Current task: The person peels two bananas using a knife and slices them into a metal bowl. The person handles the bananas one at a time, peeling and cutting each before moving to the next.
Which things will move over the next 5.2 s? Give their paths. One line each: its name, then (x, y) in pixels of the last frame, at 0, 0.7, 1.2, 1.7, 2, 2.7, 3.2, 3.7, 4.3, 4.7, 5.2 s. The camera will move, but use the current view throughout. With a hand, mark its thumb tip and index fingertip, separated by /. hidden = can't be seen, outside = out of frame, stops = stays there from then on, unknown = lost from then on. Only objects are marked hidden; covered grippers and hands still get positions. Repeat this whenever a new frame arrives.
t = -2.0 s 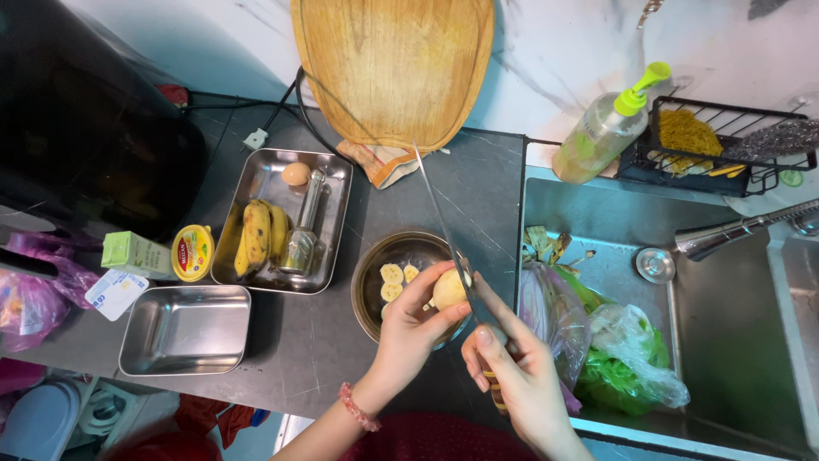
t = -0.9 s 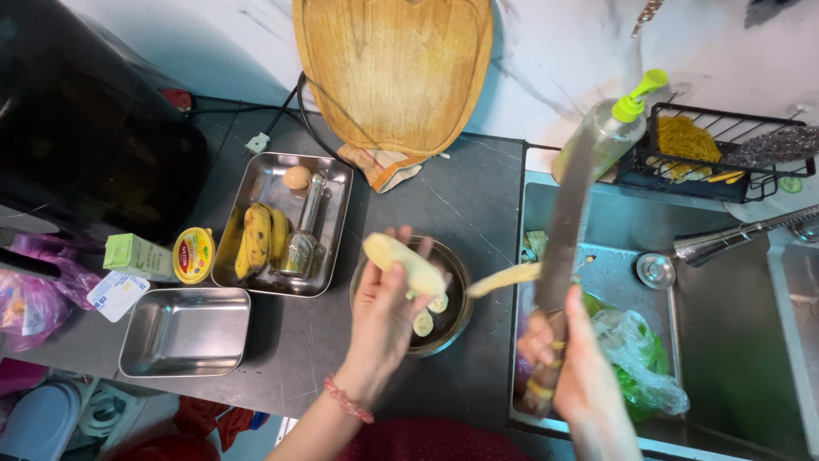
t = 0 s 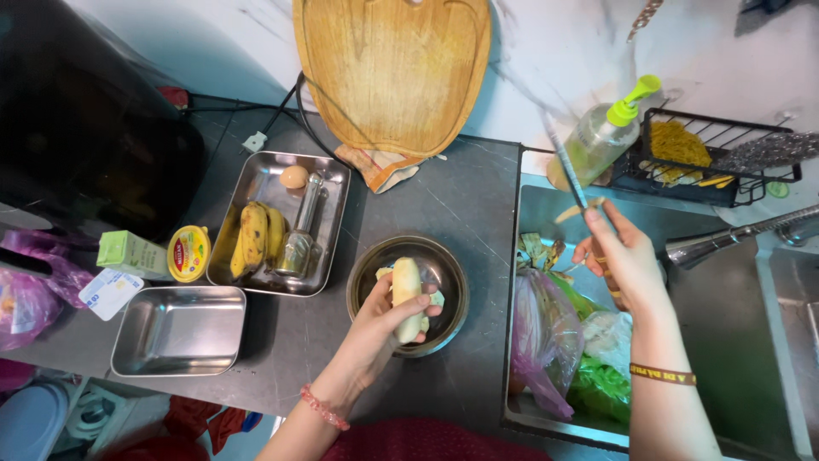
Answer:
kitchen knife with wooden handle: (582, 205) (584, 213) (575, 211) (441, 315) (435, 323) (432, 332) (432, 328) (426, 330) (431, 325) (430, 310) (426, 325)
peeled banana: (407, 298) (411, 299) (411, 301) (404, 296) (398, 312) (392, 315) (395, 321) (387, 310) (391, 310) (381, 305) (375, 303)
strip of banana peel: (576, 210) (632, 190) hidden hidden hidden hidden hidden hidden hidden hidden hidden
left hand: (428, 298)/(419, 276) (437, 301)/(423, 279) (438, 303)/(426, 281) (422, 317)/(411, 278) (413, 331)/(412, 289) (412, 332)/(412, 293) (417, 338)/(416, 319) (415, 325)/(410, 289) (418, 330)/(414, 306) (408, 315)/(393, 294) (397, 320)/(393, 301)
right hand: (593, 210)/(605, 198) (575, 223)/(652, 173) (566, 233)/(625, 173) (469, 349)/(468, 300) (463, 352)/(464, 305) (457, 359)/(455, 317) (453, 349)/(453, 314) (454, 347)/(449, 313) (450, 339)/(449, 312) (445, 324)/(440, 304) (447, 341)/(443, 308)

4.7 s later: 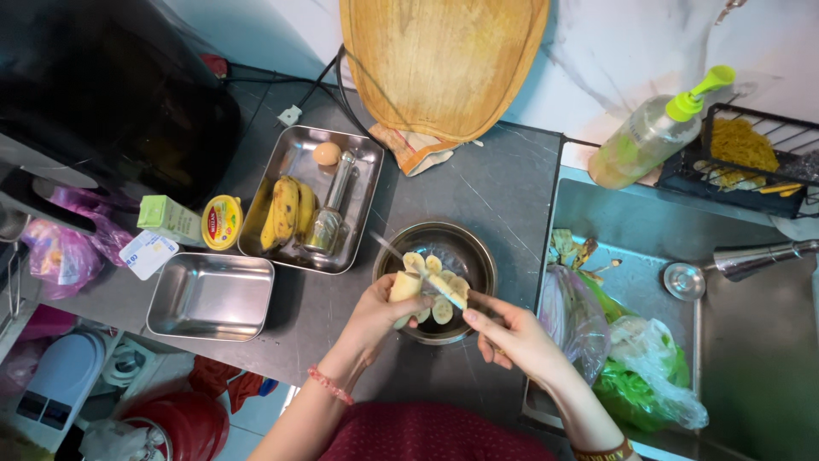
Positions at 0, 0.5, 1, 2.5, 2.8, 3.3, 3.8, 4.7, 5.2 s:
kitchen knife with wooden handle: (454, 298) (449, 313) (444, 312) (452, 313) (459, 308) (456, 313) (450, 312) (479, 311) (498, 297)
left hand: (432, 302)/(418, 279) (419, 305)/(417, 286) (432, 311)/(426, 287) (426, 309)/(429, 272) (430, 305)/(431, 267) (431, 303)/(426, 258) (428, 304)/(424, 258) (448, 290)/(416, 285) (423, 294)/(408, 284)
right hand: (470, 315)/(464, 294) (470, 331)/(468, 297) (462, 326)/(462, 303) (468, 326)/(462, 309) (476, 320)/(464, 309) (475, 329)/(463, 308) (464, 326)/(455, 311) (482, 339)/(516, 285) (510, 325)/(525, 293)

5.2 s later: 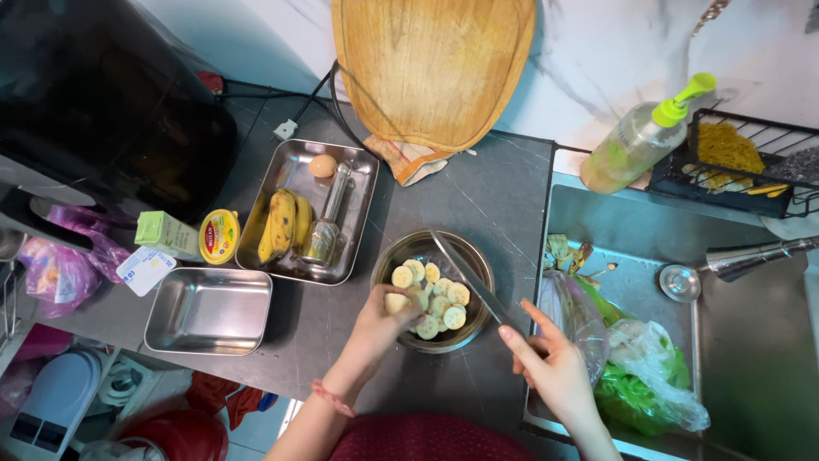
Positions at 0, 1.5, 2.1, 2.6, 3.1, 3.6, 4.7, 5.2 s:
kitchen knife with wooden handle: (493, 305) (458, 331) stops
peeled banana: (399, 302) (417, 296) (411, 294) (408, 290) stops
left hand: (419, 304)/(404, 295) (374, 247)/(442, 259) (393, 259)/(432, 259) (384, 251)/(433, 253) (380, 258)/(424, 257) (376, 260)/(419, 254) (388, 255)/(422, 251) (387, 256)/(420, 253)
right hand: (505, 333)/(520, 300) (479, 351)/(478, 320) (478, 346)/(477, 315) (479, 350)/(479, 323) (469, 345)/(472, 320) (466, 339)/(460, 323) (473, 348)/(472, 322) (473, 347)/(474, 325)

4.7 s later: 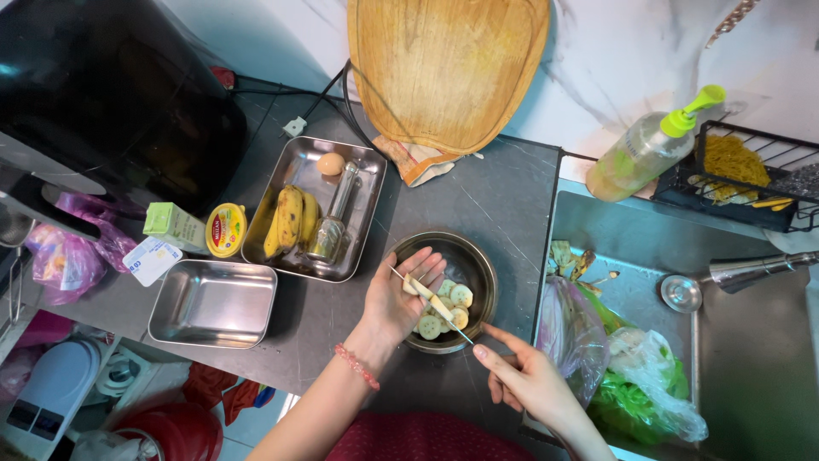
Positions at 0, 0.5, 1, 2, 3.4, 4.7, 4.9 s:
kitchen knife with wooden handle: (461, 333) (460, 334) (456, 331) (500, 318) (506, 305) (500, 302) (506, 316)
left hand: (395, 255)/(429, 252) (395, 255)/(427, 253) (389, 261)/(423, 258) (457, 296)/(443, 260) (473, 320)/(478, 282) (447, 300)/(444, 261) (418, 288)/(417, 256)
right hand: (479, 350)/(477, 325) (478, 349)/(479, 327) (471, 342)/(474, 321) (498, 340)/(526, 287) (505, 328)/(538, 280) (504, 326)/(537, 281) (527, 321)/(517, 302)

